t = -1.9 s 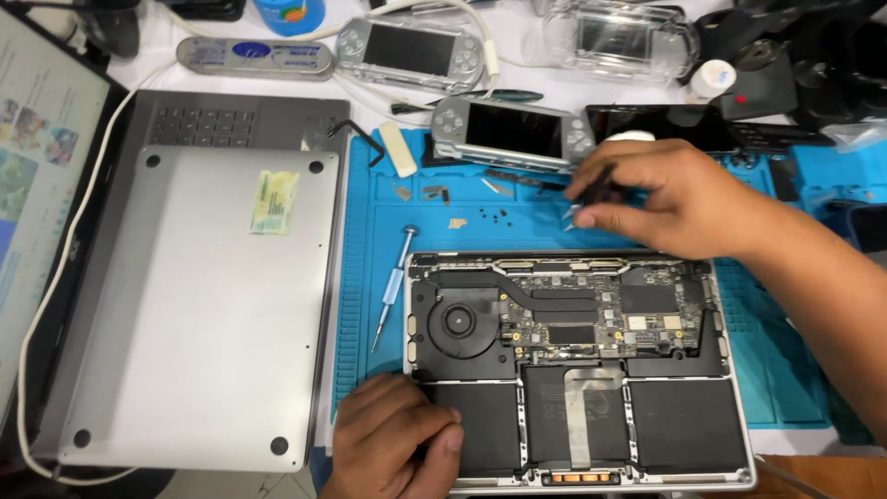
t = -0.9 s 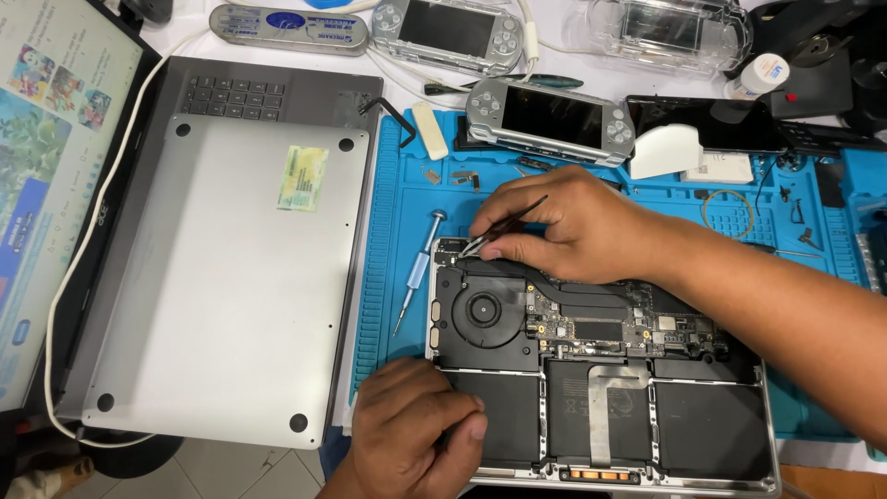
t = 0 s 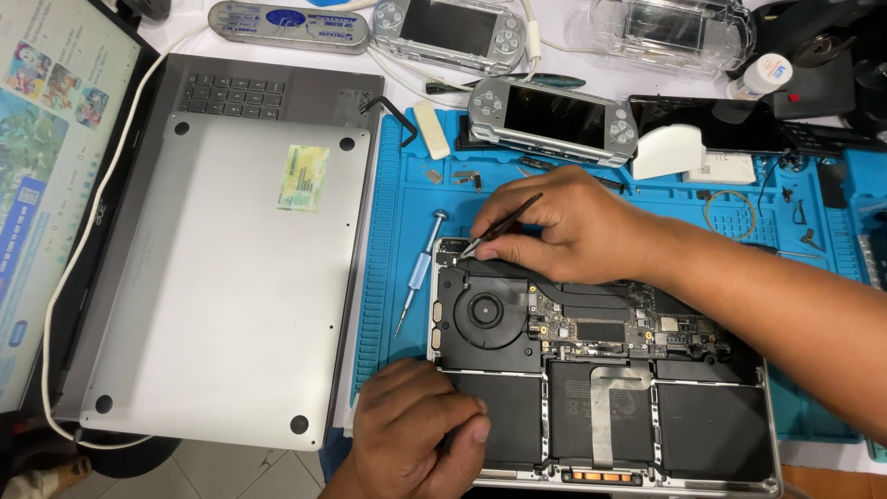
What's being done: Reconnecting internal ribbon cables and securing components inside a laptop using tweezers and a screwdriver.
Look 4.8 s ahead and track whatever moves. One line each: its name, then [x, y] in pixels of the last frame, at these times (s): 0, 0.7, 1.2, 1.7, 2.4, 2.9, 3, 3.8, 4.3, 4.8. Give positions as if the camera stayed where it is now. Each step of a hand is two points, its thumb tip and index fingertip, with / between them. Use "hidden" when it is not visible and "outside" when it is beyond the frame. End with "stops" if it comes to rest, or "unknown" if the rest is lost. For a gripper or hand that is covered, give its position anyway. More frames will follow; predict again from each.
black tweezers with white tips: [500, 226] [499, 218] [495, 219] [501, 248] [501, 219] [503, 253] [502, 249] [506, 225] [506, 236] [506, 245]
right hand: [484, 255]/[477, 245] [483, 251]/[474, 235] [480, 253]/[473, 238] [472, 260]/[483, 252] [482, 251]/[481, 242] [471, 267]/[480, 252] [472, 261]/[481, 248] [483, 254]/[476, 238] [479, 261]/[482, 248] [477, 266]/[481, 246]

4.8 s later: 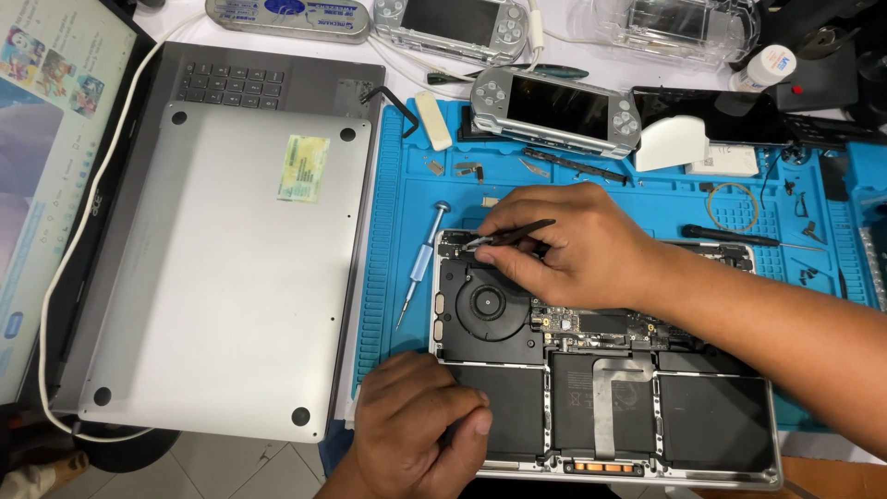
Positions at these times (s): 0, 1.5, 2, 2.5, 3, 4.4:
black tweezers with white tips: [509, 234] [515, 215] [511, 220] [511, 237] [520, 208] [504, 267]
right hand: [480, 256]/[484, 236] [490, 244]/[485, 223] [485, 247]/[482, 229] [479, 257]/[482, 240] [486, 237]/[487, 218] [472, 269]/[482, 253]

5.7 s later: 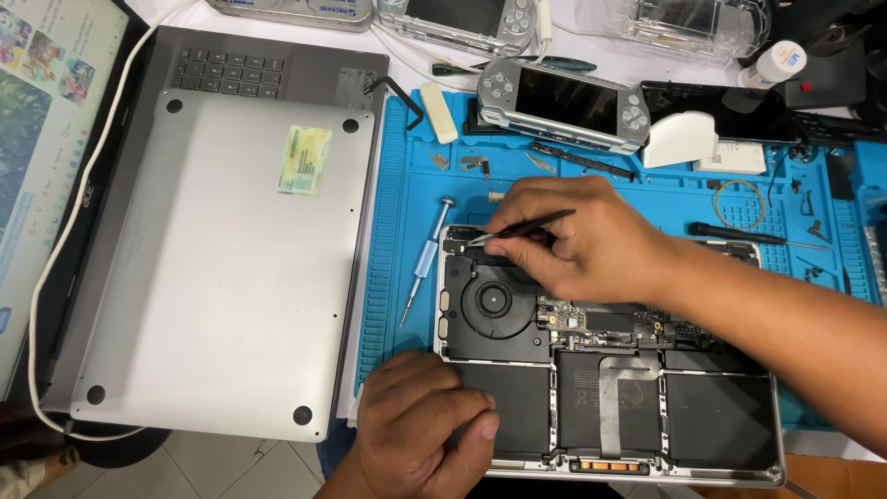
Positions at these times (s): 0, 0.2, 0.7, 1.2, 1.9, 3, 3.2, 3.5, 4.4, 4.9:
black tweezers with white tips: [520, 229] [516, 250] [526, 215] [520, 227] [512, 242] [516, 199] [503, 191] [504, 204] [526, 211] [517, 197]
right hand: [489, 249]/[501, 245] [481, 256]/[491, 246] [497, 244]/[492, 220] [489, 249]/[489, 231] [475, 249]/[487, 237] [496, 235]/[480, 218] [491, 233]/[476, 224] [488, 241]/[504, 230] [490, 237]/[490, 217] [494, 236]/[480, 220]

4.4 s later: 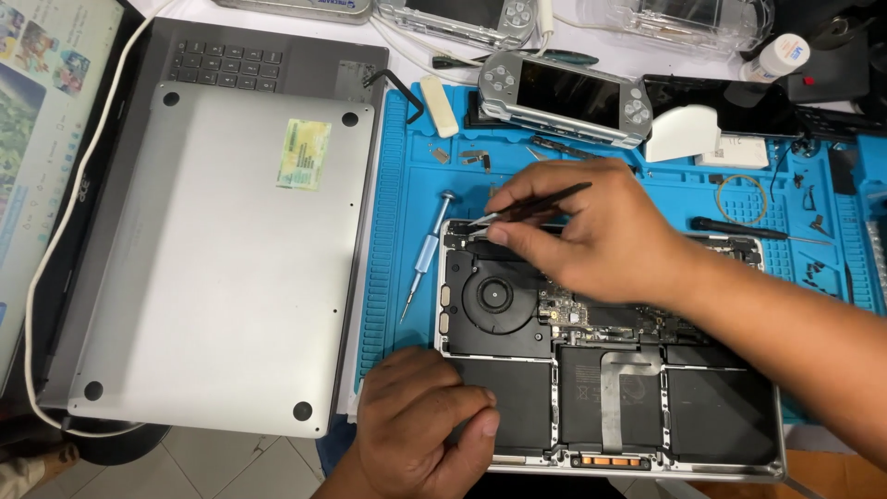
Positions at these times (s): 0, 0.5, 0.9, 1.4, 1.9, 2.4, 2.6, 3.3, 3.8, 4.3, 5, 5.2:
black tweezers with white tips: [528, 205] [519, 192] [503, 178] [483, 179] [503, 195] [516, 216] [521, 233] [522, 200] [517, 198] [521, 214] [524, 203] [520, 197]
right hand: [492, 232]/[492, 212] [496, 231]/[482, 215] [494, 227]/[472, 213] [486, 224]/[470, 217] [486, 235]/[530, 227] [485, 239]/[493, 232] [488, 242]/[492, 233] [494, 232]/[490, 218] [495, 231]/[488, 219] [488, 237]/[494, 230] [497, 233]/[489, 215] [496, 231]/[485, 214]

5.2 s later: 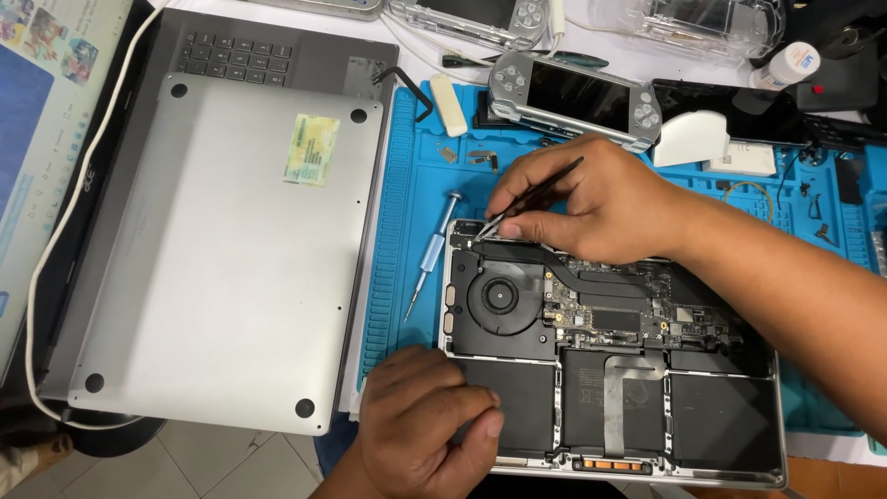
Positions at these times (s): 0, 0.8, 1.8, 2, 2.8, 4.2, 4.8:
black tweezers with white tips: [528, 198] [532, 210] [529, 245] [527, 248] [692, 185] [661, 193] [661, 193]
left hand: [499, 413]/[493, 402] [495, 411]/[492, 402] [495, 412]/[492, 403] [495, 415]/[492, 405] [505, 407]/[497, 402] [396, 247]/[413, 254] [471, 284]/[471, 248]
right hand: [503, 232]/[492, 215] [500, 237]/[529, 238] [492, 250]/[497, 240] [491, 251]/[500, 243] [705, 191]/[703, 173] [789, 212]/[765, 216] [783, 221]/[762, 217]

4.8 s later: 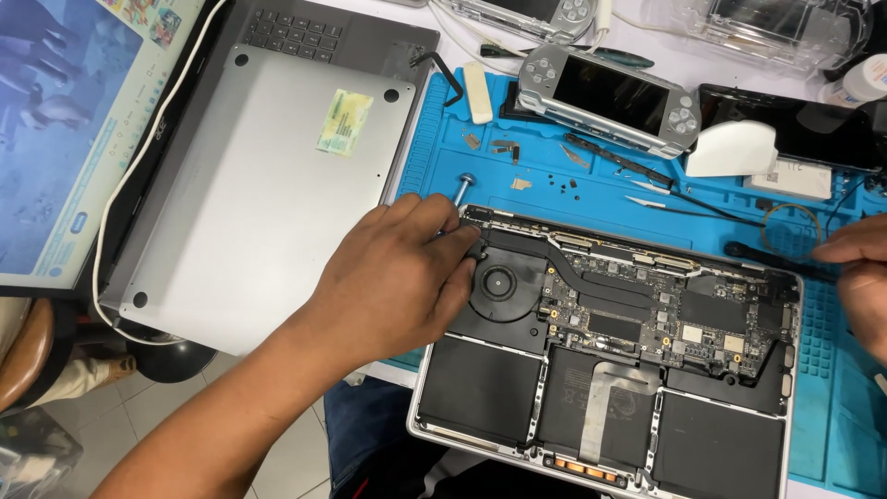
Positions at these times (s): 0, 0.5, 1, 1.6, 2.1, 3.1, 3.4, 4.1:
light blue precision screwdriver: [455, 201] [455, 201] [455, 201] [455, 201] [455, 201] [416, 215] [428, 212] hidden
left hand: [467, 268]/[474, 234] [445, 262]/[473, 228] [470, 213]/[467, 218] [471, 222]/[460, 236] [475, 215]/[468, 228] [410, 233]/[410, 198] [413, 235]/[415, 198] [512, 172]/[497, 162]

